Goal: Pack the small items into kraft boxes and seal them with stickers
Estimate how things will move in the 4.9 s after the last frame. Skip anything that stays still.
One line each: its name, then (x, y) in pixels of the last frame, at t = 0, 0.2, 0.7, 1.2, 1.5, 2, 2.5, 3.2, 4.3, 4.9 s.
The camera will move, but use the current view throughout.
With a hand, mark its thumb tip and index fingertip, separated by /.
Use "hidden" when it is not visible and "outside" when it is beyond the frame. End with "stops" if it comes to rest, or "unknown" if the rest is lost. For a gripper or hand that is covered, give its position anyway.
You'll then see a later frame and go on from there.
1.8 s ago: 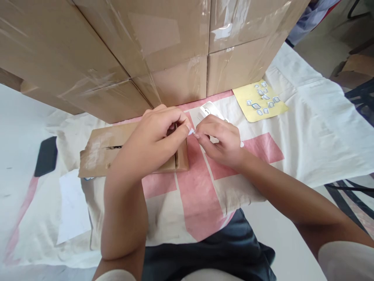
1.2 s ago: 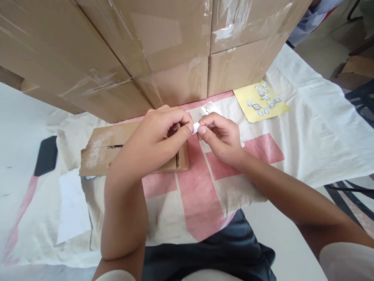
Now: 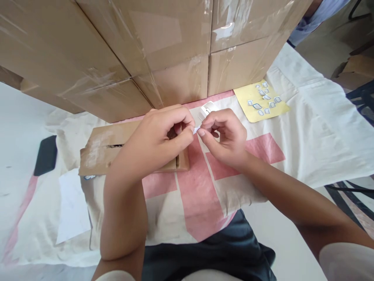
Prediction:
left hand: (189, 130)/(187, 140) (189, 131)/(187, 141) (191, 134)/(191, 143) (191, 133)/(189, 144) (191, 131)/(191, 140) (193, 125)/(190, 138) (197, 121)/(187, 142) (195, 128)/(192, 140) (194, 129)/(195, 138) (194, 127)/(194, 137)
right hand: (199, 131)/(204, 133) (204, 135)/(198, 137) (201, 135)/(198, 139) (201, 135)/(200, 142) (202, 134)/(201, 142) (197, 136)/(199, 136) (200, 133)/(201, 128) (196, 137)/(201, 126) (205, 132)/(204, 138) (205, 130)/(205, 138)

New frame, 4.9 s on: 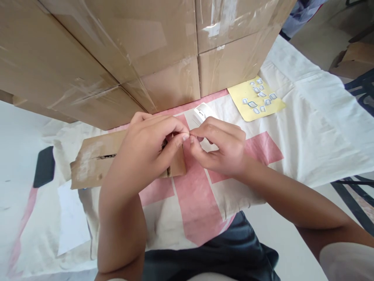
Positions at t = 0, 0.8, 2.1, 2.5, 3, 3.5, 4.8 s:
small white sticker: (190, 135) (190, 134) (190, 126) (189, 127) (190, 128) (183, 130) (181, 130)
left hand: (182, 134)/(184, 144) (181, 134)/(182, 143) (180, 129)/(181, 137) (181, 128)/(182, 139) (180, 129)/(182, 141) (176, 131)/(175, 143) (176, 131)/(171, 145)
right hand: (194, 136)/(195, 145) (195, 135)/(196, 142) (198, 135)/(202, 137) (196, 130)/(198, 138) (196, 131)/(201, 137) (205, 122)/(209, 129) (242, 99)/(243, 106)

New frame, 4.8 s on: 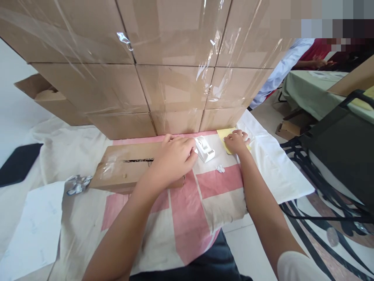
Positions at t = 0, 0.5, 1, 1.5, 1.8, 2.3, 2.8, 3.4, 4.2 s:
small white sticker: (196, 150) (196, 148) (200, 153) (193, 152) (186, 158) (184, 160) (185, 159) (184, 160) (180, 159)
left hand: (192, 150)/(188, 158) (192, 149)/(188, 158) (193, 151)/(192, 160) (190, 139)/(188, 137) (185, 138)/(184, 134) stops
right hand: (225, 139)/(226, 144) (229, 134)/(223, 134) (196, 157)/(197, 157) (193, 152)/(193, 155) (187, 159)/(184, 161) (185, 166)/(183, 165) (190, 167)/(186, 168) (189, 163)/(182, 160) (186, 166)/(177, 161)

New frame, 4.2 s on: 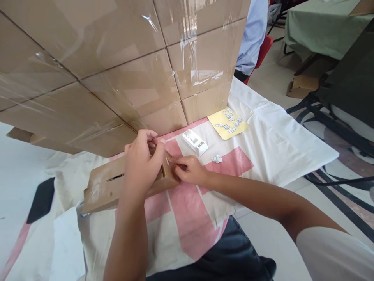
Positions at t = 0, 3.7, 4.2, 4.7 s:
kraft box with notched flaps: (26, 137) (26, 137) (30, 131) (32, 131)
yellow snack carton: hidden (16, 139) (12, 120) (26, 133)
right hand: (176, 167)/(166, 164) (68, 158)/(75, 142) (66, 158)/(73, 142) (68, 158)/(77, 139)

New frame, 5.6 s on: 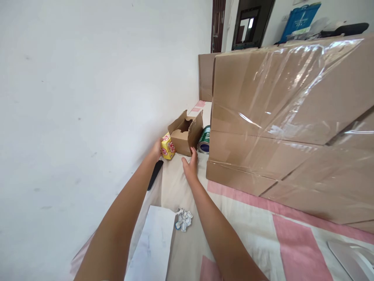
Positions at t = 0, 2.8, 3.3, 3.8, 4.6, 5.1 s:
kraft box with notched flaps: (186, 135) hidden hidden outside outside hidden
yellow snack carton: (168, 147) (302, 274) hidden outside outside hidden
right hand: (184, 159)/(190, 148) outside/(314, 269) unknown

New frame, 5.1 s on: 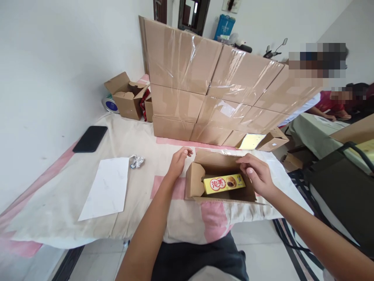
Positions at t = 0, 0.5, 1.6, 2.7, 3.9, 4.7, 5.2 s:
kraft box with notched flaps: (221, 180) (229, 182) (231, 180) (229, 178) (210, 172) (210, 169) (211, 169)
left hand: (186, 151)/(191, 155) (220, 192)/(217, 180) (208, 185)/(212, 176) (198, 192)/(201, 177) (207, 187)/(210, 171) (206, 184)/(212, 167) (206, 185)/(214, 167)
right hand: (246, 168)/(236, 165) (258, 161)/(244, 160) (260, 163)/(245, 161) (258, 170)/(253, 166) (243, 155)/(237, 156) (233, 159)/(233, 165) (232, 159)/(235, 163)

